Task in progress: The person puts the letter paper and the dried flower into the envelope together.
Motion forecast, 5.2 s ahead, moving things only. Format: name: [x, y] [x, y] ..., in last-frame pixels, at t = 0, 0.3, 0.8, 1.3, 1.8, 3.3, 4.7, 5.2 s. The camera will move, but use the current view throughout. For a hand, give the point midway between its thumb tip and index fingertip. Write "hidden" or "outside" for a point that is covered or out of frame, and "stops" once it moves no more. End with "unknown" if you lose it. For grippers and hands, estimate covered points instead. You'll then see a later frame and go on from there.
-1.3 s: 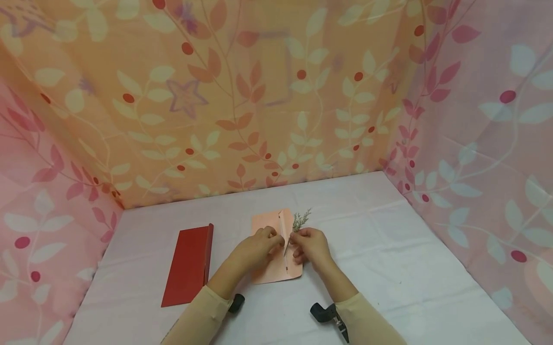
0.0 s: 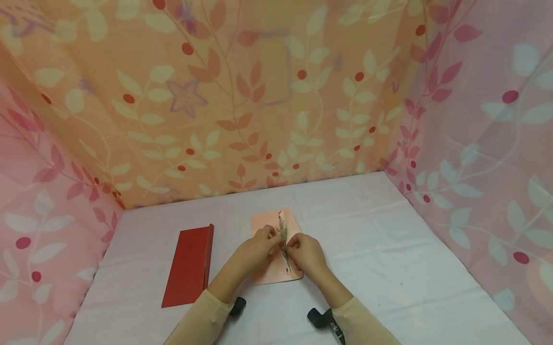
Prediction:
left hand: [278, 252] [277, 252] [277, 252] [278, 251] [278, 252] [269, 249] stops

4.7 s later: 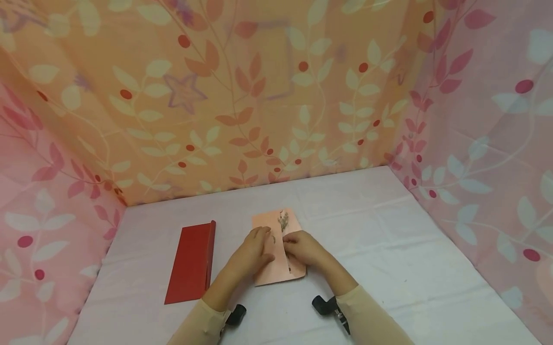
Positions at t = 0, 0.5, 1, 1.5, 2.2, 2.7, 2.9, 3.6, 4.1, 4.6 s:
left hand: [270, 244] [271, 244] [272, 248] [277, 254] [282, 245] [280, 244] [275, 244] [273, 243] stops
right hand: [279, 247] [283, 251] [287, 248] [294, 243] [285, 248] [280, 243] [276, 245] [276, 242] [275, 243] [282, 249]

